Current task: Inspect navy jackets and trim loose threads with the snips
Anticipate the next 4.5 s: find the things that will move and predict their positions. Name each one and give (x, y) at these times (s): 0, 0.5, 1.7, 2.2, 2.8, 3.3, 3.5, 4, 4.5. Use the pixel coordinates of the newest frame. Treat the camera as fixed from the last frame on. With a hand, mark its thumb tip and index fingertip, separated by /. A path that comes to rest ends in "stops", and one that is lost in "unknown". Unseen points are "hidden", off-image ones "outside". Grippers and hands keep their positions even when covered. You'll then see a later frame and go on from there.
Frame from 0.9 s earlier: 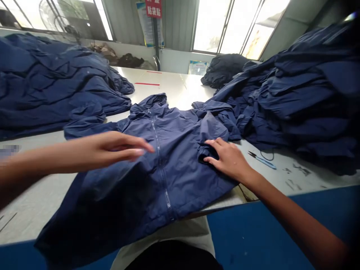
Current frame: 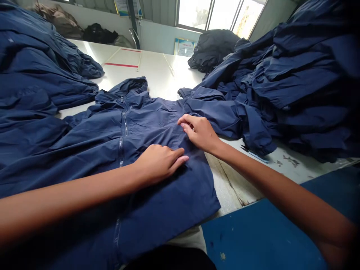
navy hooded zip jacket: (127, 154) (133, 142) (136, 144) (133, 146) (136, 148) (139, 146) (138, 147) (139, 149) (141, 149)
left hand: (187, 157)/(178, 160) (169, 154)/(157, 156) (171, 144)/(169, 137) (165, 148)/(156, 136) (158, 159)/(161, 139) (161, 160)/(162, 138) (167, 165)/(163, 144) (157, 161)/(162, 139) (161, 161)/(160, 138)
right hand: (183, 126)/(178, 128) (170, 161)/(182, 160) (179, 138)/(178, 138) (174, 153)/(175, 154) (175, 146)/(169, 144) (170, 155)/(166, 157) (172, 154)/(171, 158) (168, 162)/(172, 158) (175, 153)/(168, 149)

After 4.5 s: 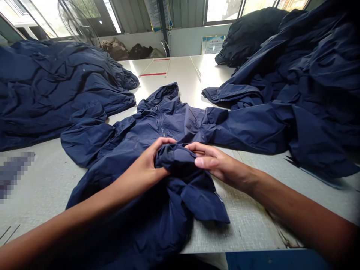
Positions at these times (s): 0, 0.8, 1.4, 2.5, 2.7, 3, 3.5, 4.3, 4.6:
navy hooded zip jacket: (159, 154) (156, 151) (160, 140) (144, 168) (143, 172) (166, 154) (174, 149) (180, 144) (182, 146)
left hand: (176, 169)/(178, 143) (181, 163)/(187, 145) (175, 147)/(186, 131) (64, 227)/(87, 217) (101, 185)/(120, 172) (152, 135)/(157, 125) (162, 120)/(164, 118) (166, 101)/(165, 99) (166, 103)/(165, 101)
right hand: (191, 163)/(184, 156) (215, 129)/(210, 124) (201, 142)/(198, 127) (259, 226)/(241, 213) (232, 204)/(218, 188) (198, 148)/(194, 135) (201, 135)/(207, 134) (164, 104)/(165, 103) (164, 104)/(165, 102)

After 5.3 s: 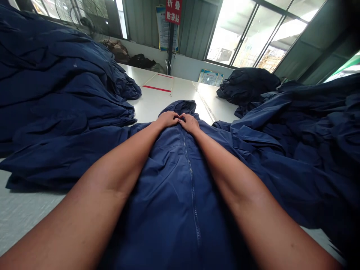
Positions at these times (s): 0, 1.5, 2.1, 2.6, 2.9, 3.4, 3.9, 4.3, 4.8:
navy hooded zip jacket: (186, 176) (194, 167) (197, 162) (195, 163) (199, 168) (197, 166) (196, 165) (198, 167) (196, 168)
left hand: (181, 121)/(180, 118) (171, 164)/(163, 167) (121, 212)/(131, 204) (125, 189)/(131, 184) (126, 189)/(132, 184) (126, 192)/(133, 185) (114, 192)/(135, 181) (131, 231)/(135, 219) (129, 227)/(133, 213)
right hand: (179, 120)/(180, 119) (193, 182)/(188, 179) (217, 207)/(208, 206) (220, 208)/(213, 200) (222, 205)/(216, 210) (222, 204)/(221, 216) (222, 203)/(222, 214) (222, 206)/(219, 214) (222, 208)/(216, 211)

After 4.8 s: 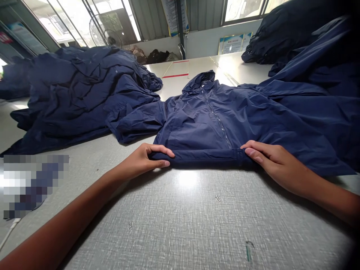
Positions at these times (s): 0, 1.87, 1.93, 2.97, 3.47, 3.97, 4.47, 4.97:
navy hooded zip jacket: (217, 124) (209, 127) (207, 125) (204, 130) (206, 128) (205, 127) (209, 125) (210, 124)
light blue thread snips: hidden (264, 202) (227, 187) (198, 167) (201, 167) (214, 138) (210, 142) (201, 142)
left hand: (171, 164)/(172, 159) (178, 171)/(186, 154) (178, 172)/(186, 155) (184, 178)/(193, 162) (188, 176)/(185, 167) (187, 171)/(184, 166) (183, 167)/(185, 169) (182, 170)/(186, 175)
right hand: (244, 151)/(240, 158) (236, 211)/(236, 190) (222, 200)/(225, 185) (195, 171)/(194, 177) (197, 173)/(197, 179) (204, 148)/(202, 150) (202, 149)/(200, 150) (202, 145)/(198, 153)

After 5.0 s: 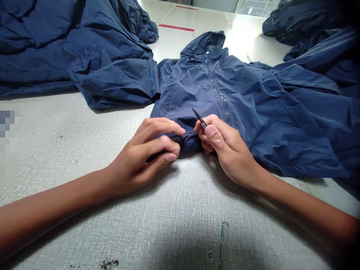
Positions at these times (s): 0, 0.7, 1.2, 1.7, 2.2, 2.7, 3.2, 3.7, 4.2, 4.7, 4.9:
light blue thread snips: (202, 123) (215, 151) (209, 153) (208, 151) stops
left hand: (172, 153)/(176, 159) (170, 156)/(192, 150) (169, 154)/(189, 154) (169, 156)/(191, 152) (170, 154)/(193, 148) (166, 137)/(183, 137) (159, 127)/(174, 132) (163, 128)/(172, 135) (164, 127)/(173, 135) (164, 129)/(175, 133) (164, 130)/(173, 135)
right hand: (204, 128)/(195, 136) (209, 154)/(207, 142) (207, 155)/(206, 142) (208, 156)/(204, 146) (208, 155)/(205, 146) (205, 157)/(203, 147) (205, 158)/(204, 147) (205, 157)/(205, 147) (206, 157)/(205, 149) (208, 155)/(207, 148) (207, 156)/(207, 147)

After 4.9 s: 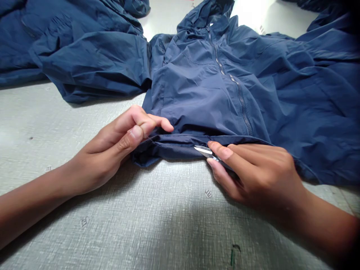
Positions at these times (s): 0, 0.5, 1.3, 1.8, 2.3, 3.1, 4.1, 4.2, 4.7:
navy hooded zip jacket: (231, 90) (233, 87) (234, 85) (240, 86) (248, 94) (237, 99) (242, 93) (243, 93) (246, 92)
light blue thread snips: (210, 154) (209, 154) (208, 154) (210, 163) (219, 162) (204, 162) (205, 201) (206, 206) (252, 238)
left hand: (150, 129)/(164, 136) (152, 131)/(157, 143) (148, 130)/(155, 142) (166, 142)/(170, 130) (195, 156)/(189, 167) (187, 157)/(187, 171) (190, 164)/(189, 177) (192, 166)/(186, 178) (187, 162)/(176, 179)
right hand: (212, 160)/(211, 148) (211, 159)/(210, 148) (211, 160)/(210, 150) (207, 170)/(201, 153) (218, 173)/(212, 157) (204, 172)/(212, 164) (199, 173)/(192, 170) (199, 173)/(193, 178) (214, 203)/(225, 209)

